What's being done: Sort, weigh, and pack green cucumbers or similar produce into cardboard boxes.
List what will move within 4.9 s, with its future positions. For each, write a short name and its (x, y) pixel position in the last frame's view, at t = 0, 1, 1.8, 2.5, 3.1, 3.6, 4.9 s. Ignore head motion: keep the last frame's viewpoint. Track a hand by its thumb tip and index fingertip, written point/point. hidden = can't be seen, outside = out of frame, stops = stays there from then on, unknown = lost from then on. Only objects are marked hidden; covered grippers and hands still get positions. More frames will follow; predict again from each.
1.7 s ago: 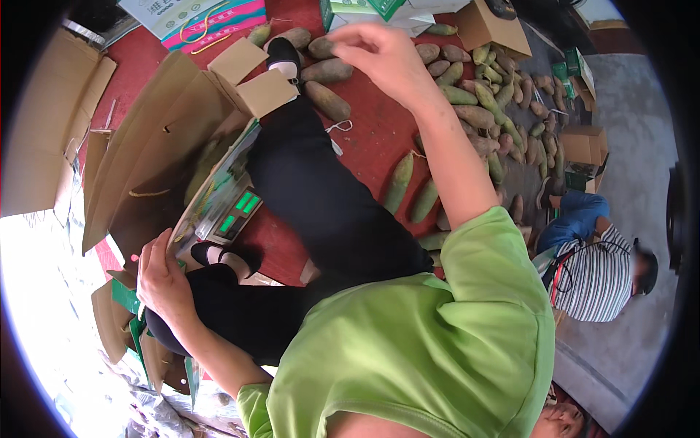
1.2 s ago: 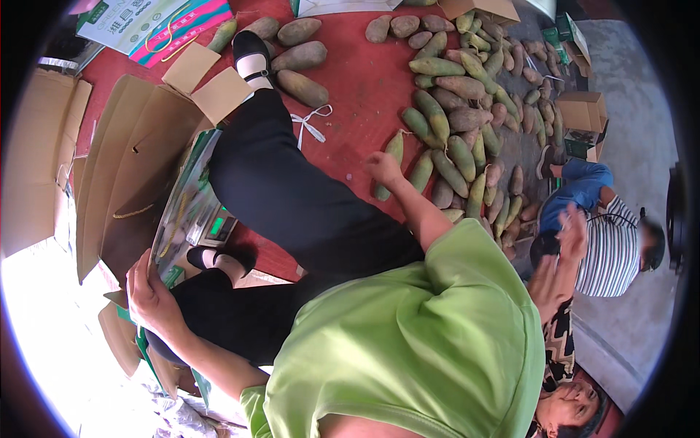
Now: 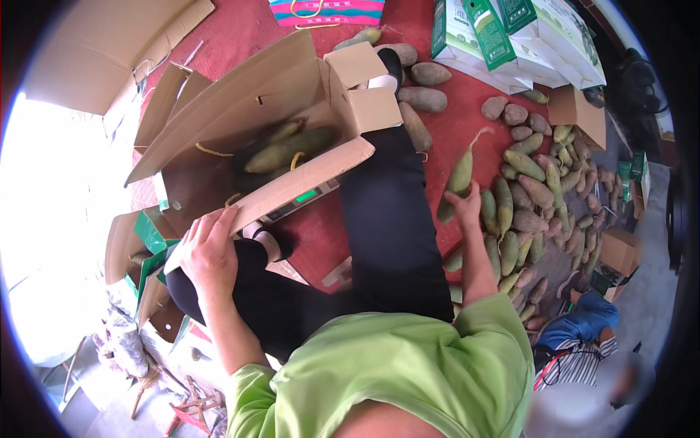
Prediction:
green radish: (457, 181) (280, 138) stops
left hand: (226, 229)/(232, 209) (226, 224)/(227, 207) (367, 292)/(380, 277) (345, 306)/(367, 304) (337, 303)/(371, 294) (375, 295)/(377, 259) (396, 298)/(403, 267)
right hand: (447, 195)/(465, 179) (265, 119)/(251, 80) (91, 250)/(89, 236) (171, 334)/(154, 321) (178, 335)/(167, 321) unknown

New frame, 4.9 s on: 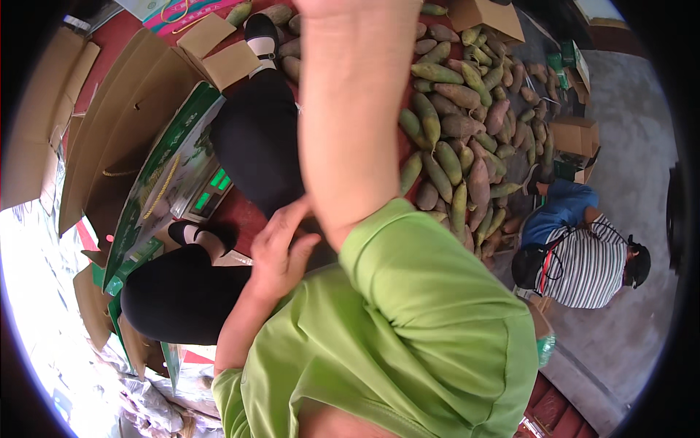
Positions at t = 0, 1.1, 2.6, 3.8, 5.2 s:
green radish: (413, 128) (408, 124) (142, 170) stops
green radish: (409, 172) (409, 172) hidden (408, 169) (373, 130)
left hand: (318, 236)/(308, 201) (146, 234)/(140, 221) (139, 226)/(128, 214) (121, 230)/(114, 217) (133, 227)/(124, 218)

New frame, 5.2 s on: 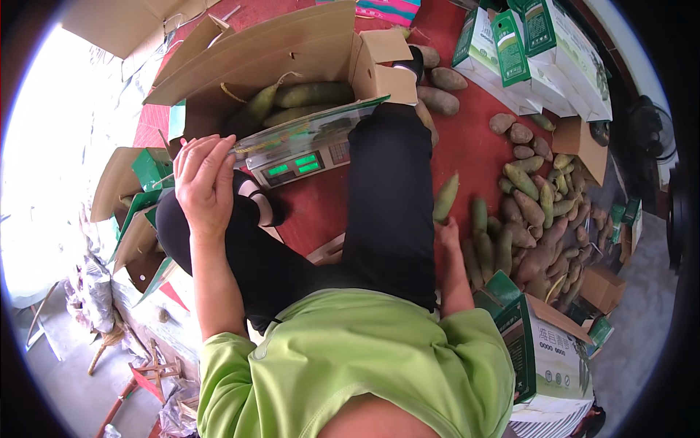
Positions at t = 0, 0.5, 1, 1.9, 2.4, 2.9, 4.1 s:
green and white cardboard gift box: (279, 101) (269, 103) (274, 104) (271, 113) (271, 113) (271, 113) (274, 108)
green radish: (446, 198) (422, 18) (304, 94) stops
left hand: (231, 153)/(230, 139) (235, 158)/(231, 143) (236, 160)/(233, 145) outside outside outside (194, 173)/(196, 168)
right hand: (428, 221)/(437, 213) (430, 74)/(446, 19) (360, 38)/(361, 7) (389, 38)/(390, 24) (385, 39)/(387, 26) (377, 40)/(379, 25) (316, 14)/(320, 2)

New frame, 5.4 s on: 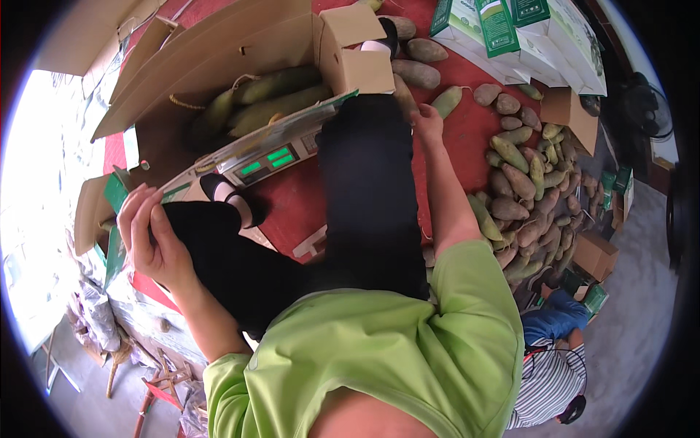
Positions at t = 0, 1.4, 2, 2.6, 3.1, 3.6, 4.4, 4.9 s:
green and white cardboard gift box: (101, 219) (101, 219) (101, 219) (101, 219) (115, 234) (125, 215) (171, 268) (234, 344)
green radish: (445, 103) outside (247, 100) stops
left hand: (153, 205)/(154, 196) (176, 197)/(170, 192) (168, 196)/(164, 193) (127, 231)/(119, 225) (158, 200)/(153, 194) (159, 184)/(156, 183) (232, 334)/(223, 326) (263, 395)/(263, 388)
right hand: (407, 111)/(414, 105) (465, 63)/(467, 14) (256, 65)/(235, 21) outside (335, 1)/outside (329, 4)/outside (319, 11)/outside (315, 7)/outside

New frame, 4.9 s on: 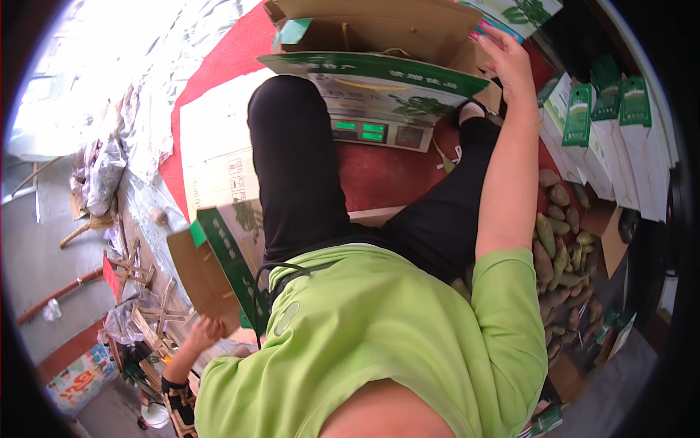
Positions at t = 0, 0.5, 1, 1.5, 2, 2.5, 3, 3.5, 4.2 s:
green and white cardboard gift box: (377, 64) (377, 64) (377, 64) (377, 64) (386, 58) (376, 50) (283, 51) (198, 187) (215, 243)
green and white cardboard gift box: (224, 263) (230, 321) hidden hidden hidden hidden hidden hidden hidden
left hand: (216, 326)/(221, 319) (243, 326)/(248, 323) (209, 132)/(207, 113) (291, 68)/(287, 40) (323, 67)/(327, 56) (321, 62)/(320, 61) (201, 100)/(200, 97) (158, 240)/(157, 237) (167, 223)/(167, 220)
right hand: (480, 33)/(481, 25) (484, 33)/(484, 23) (485, 32)/(492, 24) (486, 30)/(491, 19) (474, 20)/(483, 3) (442, 3)/(444, 1) outside (193, 151)/(196, 145) (200, 147)/(206, 141)

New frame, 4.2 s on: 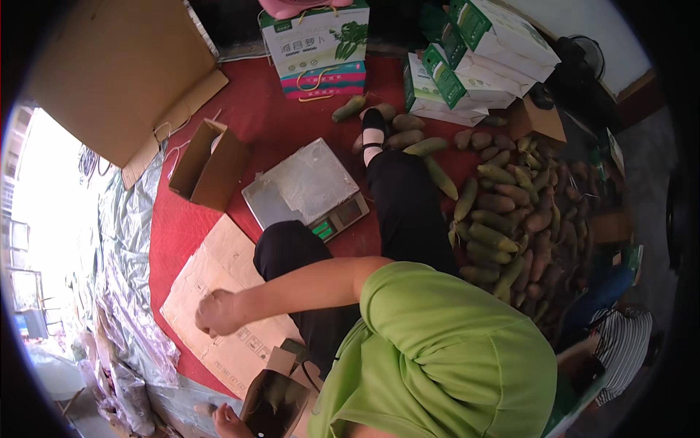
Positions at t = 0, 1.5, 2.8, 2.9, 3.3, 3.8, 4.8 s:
green and white cardboard gift box: (465, 82) (470, 66) (486, 103) (448, 80) (288, 122) (285, 162) (295, 169)
left hand: (227, 409)/(226, 407) (337, 191)/(340, 182) (301, 194)/(302, 185) (295, 191)/(295, 181) (274, 185)/(262, 160) (274, 205)/(269, 194) (253, 214)/(251, 207)
right hand: (215, 337)/(215, 330) (455, 67)/(463, 62) (538, 89)/(540, 79) (507, 65)/(510, 56) (339, 102)/(340, 96) (331, 147)/(328, 144) (446, 234)/(447, 236)

